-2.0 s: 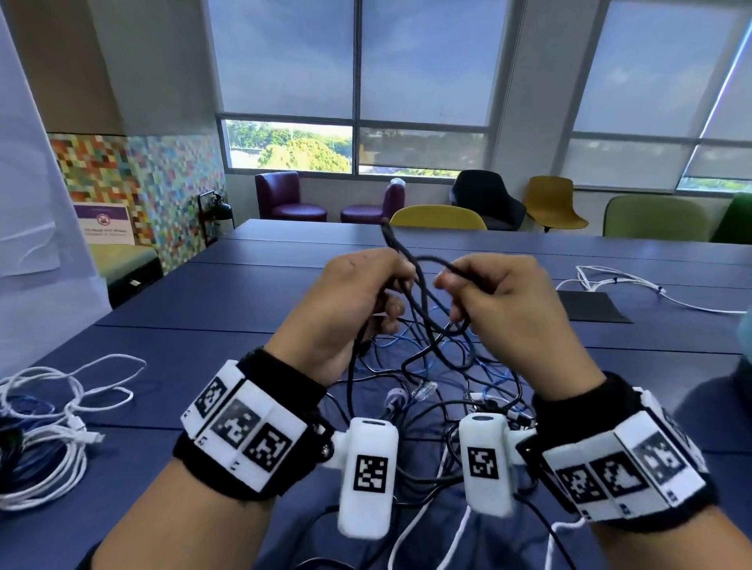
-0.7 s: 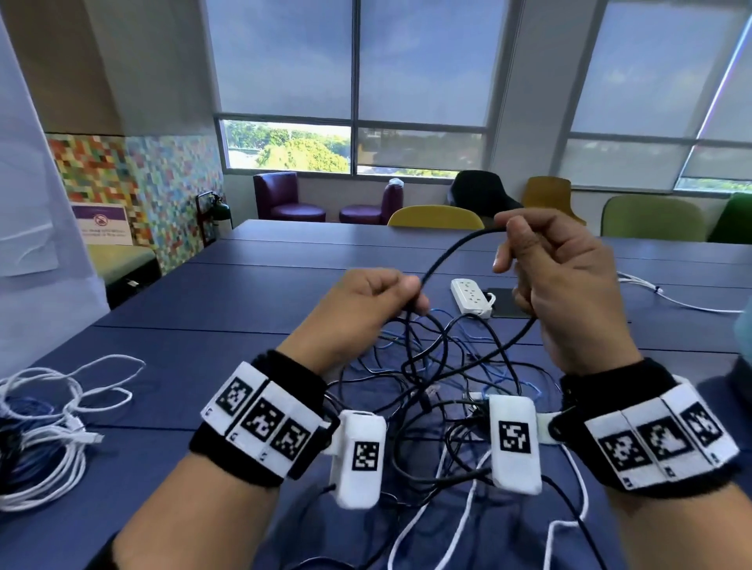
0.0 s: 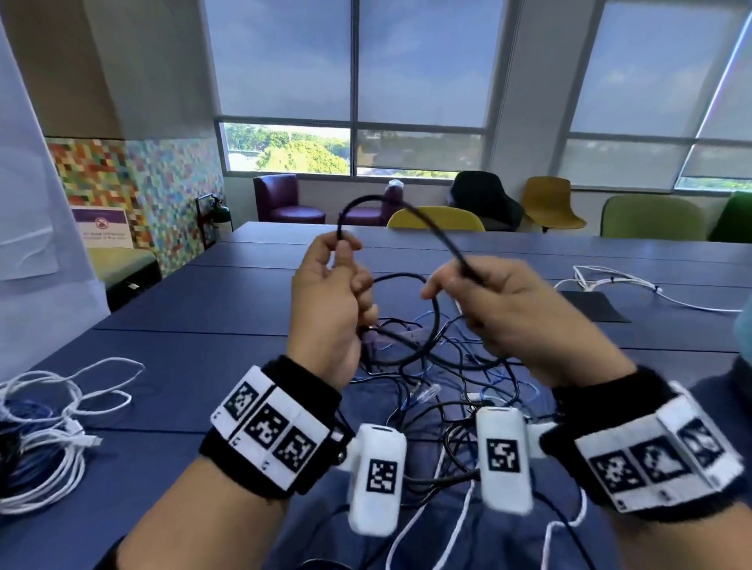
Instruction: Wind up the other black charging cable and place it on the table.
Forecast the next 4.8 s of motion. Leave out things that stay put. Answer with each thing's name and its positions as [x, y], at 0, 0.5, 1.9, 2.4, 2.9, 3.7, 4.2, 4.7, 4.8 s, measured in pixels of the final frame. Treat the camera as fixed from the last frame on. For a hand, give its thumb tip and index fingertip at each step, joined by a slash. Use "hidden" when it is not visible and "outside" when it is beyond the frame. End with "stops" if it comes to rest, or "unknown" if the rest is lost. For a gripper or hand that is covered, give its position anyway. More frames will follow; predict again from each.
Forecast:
black charging cable with purple strap: [405, 276] [396, 174] [449, 314] [406, 326] [349, 314] [295, 342] [389, 347] [371, 305] [356, 308]
left hand: [346, 249]/[361, 254] [333, 220]/[333, 232] [443, 321]/[399, 348] [378, 361]/[310, 400] [317, 354]/[207, 412] [223, 270]/[276, 241] [345, 312]/[356, 368] [322, 304]/[360, 326] [322, 278]/[367, 302]
right hand: [439, 273]/[429, 296] [432, 276]/[418, 265] [428, 296]/[402, 281] [496, 299]/[470, 298] [445, 252]/[423, 228] [360, 375]/[336, 385] [407, 292]/[411, 321] [433, 248]/[428, 289] [426, 242]/[417, 283]

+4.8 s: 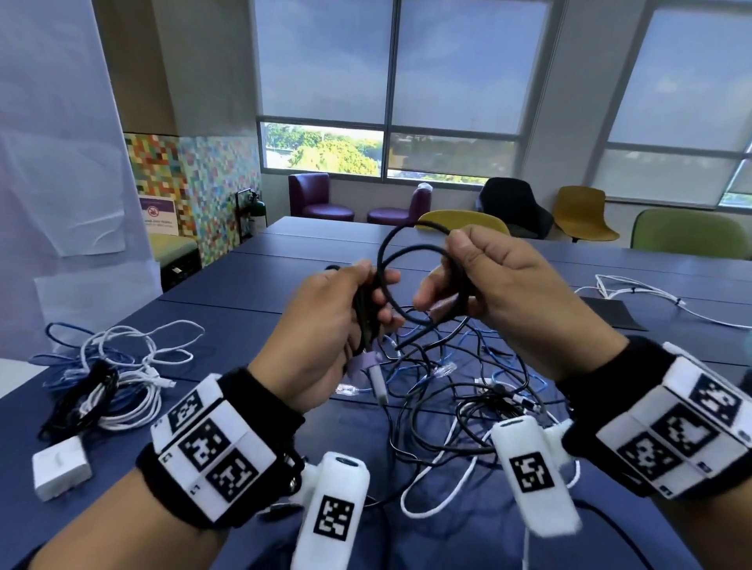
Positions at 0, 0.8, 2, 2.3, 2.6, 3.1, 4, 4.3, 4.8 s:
black charging cable with purple strap: [394, 282] [386, 174] [382, 235] [386, 239] [399, 237] [405, 240] [360, 171] [330, 137] [423, 127]
tangle of blue and black cables: [452, 388] [452, 388] [464, 307] [449, 320] [468, 320] [452, 346] [443, 350] [465, 347] [465, 329]
left hand: [368, 258]/[402, 279] [343, 127]/[366, 154] [299, 217]/[312, 231] [298, 216]/[313, 229] [317, 234]/[341, 244] [372, 280]/[348, 261] [243, 39]/[257, 74] [31, 7]/[53, 34] [418, 171]/[384, 114]
right hand: [452, 233]/[443, 265] [393, 251]/[449, 142] [485, 80]/[480, 86] [529, 81]/[517, 84] [548, 24]/[538, 34] [461, 164]/[463, 172] [435, 294]/[444, 303] [472, 252]/[466, 273] [471, 156]/[471, 196]

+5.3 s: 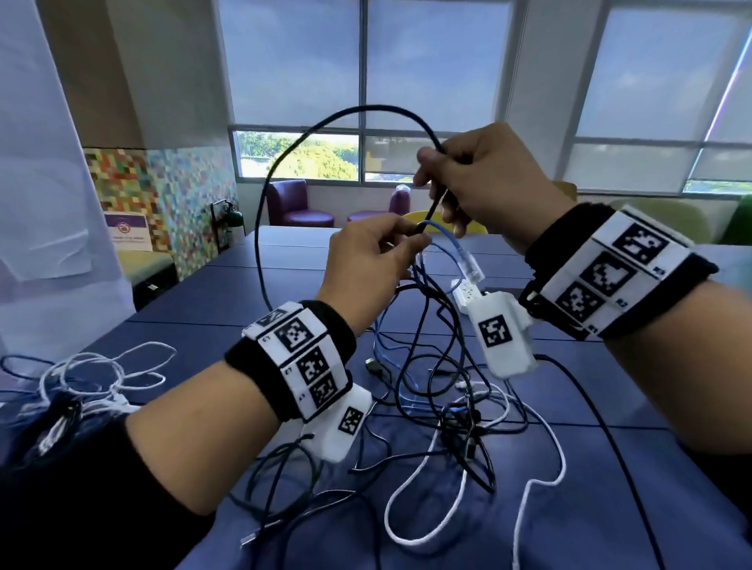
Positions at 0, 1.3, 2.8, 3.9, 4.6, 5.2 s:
black charging cable with purple strap: [358, 109] [394, 158] [367, 136] [407, 323] [375, 330] [304, 360]
tangle of blue and black cables: [435, 347] [355, 403] stops
left hand: [423, 236]/[420, 241] [441, 274]/[436, 243] [236, 40]/[280, 46] [465, 429]/[495, 441] [372, 331]/[384, 363] [263, 305]/[251, 259]
right hand: [421, 151]/[421, 189] [526, 4]/[501, 38] [415, 291]/[409, 268] [459, 248]/[458, 262] [402, 292]/[404, 295] [370, 429]/[373, 440]

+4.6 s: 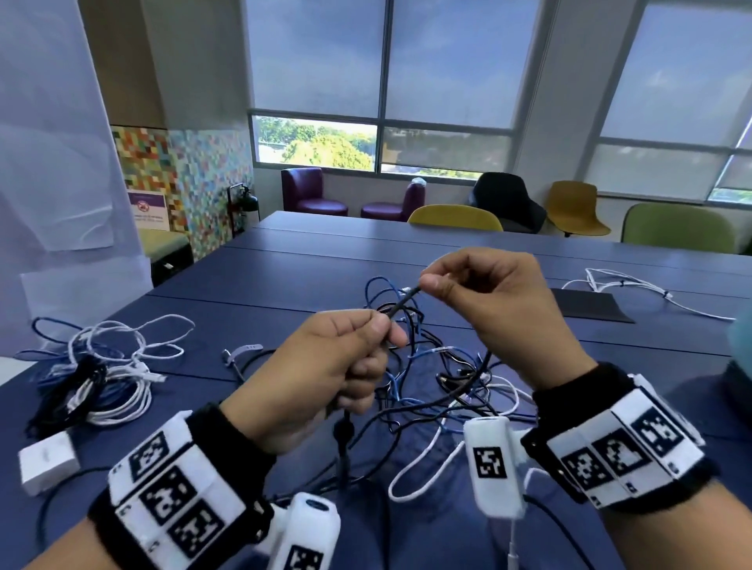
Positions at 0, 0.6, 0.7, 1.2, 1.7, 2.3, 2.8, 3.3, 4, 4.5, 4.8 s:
black charging cable with purple strap: [394, 311] [326, 335] [327, 360] [395, 359] [334, 339] [342, 354] [385, 364] [288, 337] [333, 337] [381, 363] [345, 335]
left hand: [391, 312]/[401, 343] [290, 279]/[280, 236] [305, 304]/[294, 248] [370, 370]/[419, 368] [284, 304]/[334, 284] [361, 380]/[365, 304] [376, 399]/[403, 399] [230, 289]/[290, 260] [366, 360]/[363, 293] [383, 384]/[406, 382] [319, 298]/[388, 293]
right hand: [422, 277]/[424, 280] [384, 405]/[386, 416] [378, 419]/[398, 431] [434, 348]/[445, 379] [438, 345]/[428, 348] [406, 442]/[401, 453] [484, 315]/[453, 315] [413, 394]/[403, 391] [401, 422]/[421, 445] [489, 303]/[485, 302] [420, 329]/[413, 328]

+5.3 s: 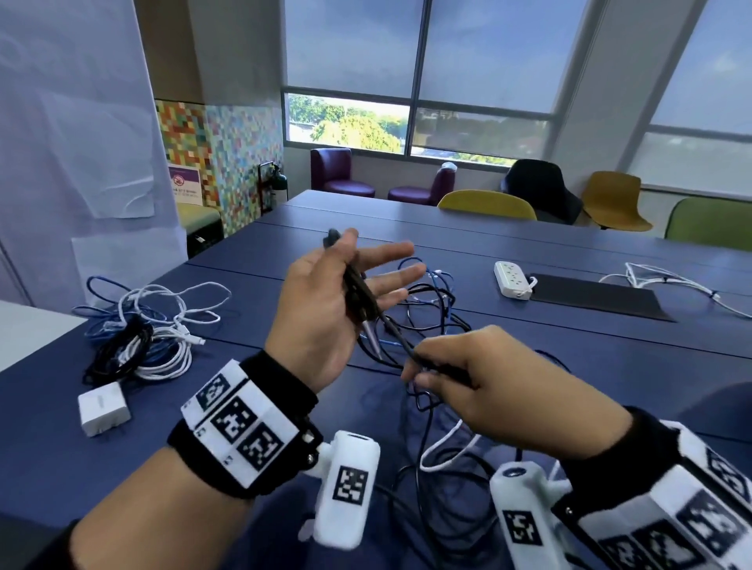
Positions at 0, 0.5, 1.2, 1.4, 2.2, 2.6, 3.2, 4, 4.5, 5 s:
black charging cable with purple strap: [364, 306] [383, 295] [359, 278] [339, 274] [330, 291] [348, 250] [400, 297] [370, 329] [369, 337] [370, 339]
left hand: [360, 235]/[373, 239] [422, 331]/[386, 319] [341, 226]/[391, 216] [308, 212]/[355, 203] [294, 243]/[317, 230] [383, 251]/[404, 215] [421, 325]/[459, 298] [384, 331]/[380, 360] [347, 305]/[353, 337] [384, 335]/[369, 348]
right hand: [416, 371]/[408, 380] [497, 309]/[468, 322] [453, 278]/[433, 326] [462, 275]/[424, 287] [480, 344]/[500, 344] [468, 364]/[490, 350] [463, 355]/[431, 296] [574, 270]/[549, 268] [467, 313]/[486, 345] [403, 335]/[406, 337]

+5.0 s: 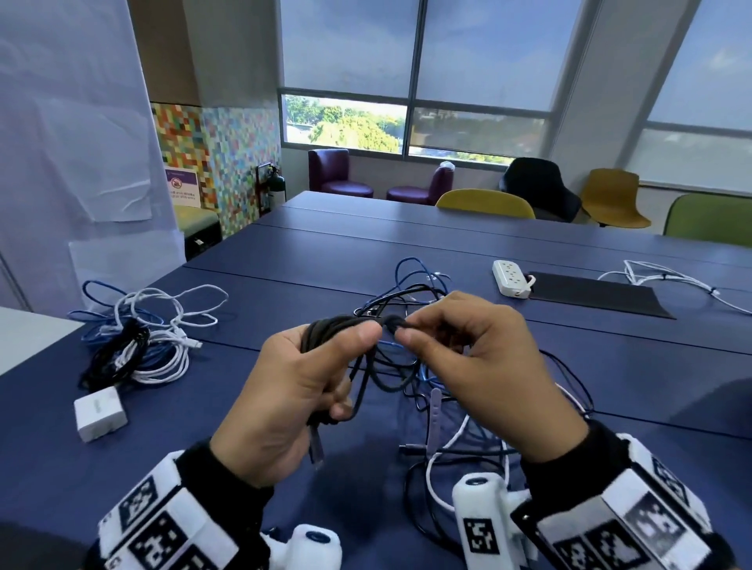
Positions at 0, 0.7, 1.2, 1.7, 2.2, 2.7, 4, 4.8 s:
black charging cable with purple strap: [364, 341] [367, 338] [387, 339] [379, 343] [323, 320] [277, 299] [253, 308] [326, 370]
left hand: [377, 337]/[364, 350] [346, 302]/[350, 329] [387, 328]/[372, 370] [382, 327]/[351, 370] [329, 280]/[296, 312] [267, 254]/[236, 294] [238, 260]/[254, 252] [342, 369]/[379, 381]
right hand: [398, 336]/[400, 338] [419, 321]/[393, 333] [436, 287]/[441, 323] [490, 273]/[498, 272] [484, 281]/[524, 285] [510, 257]/[539, 282] [496, 392]/[507, 403] [649, 184]/[645, 197]

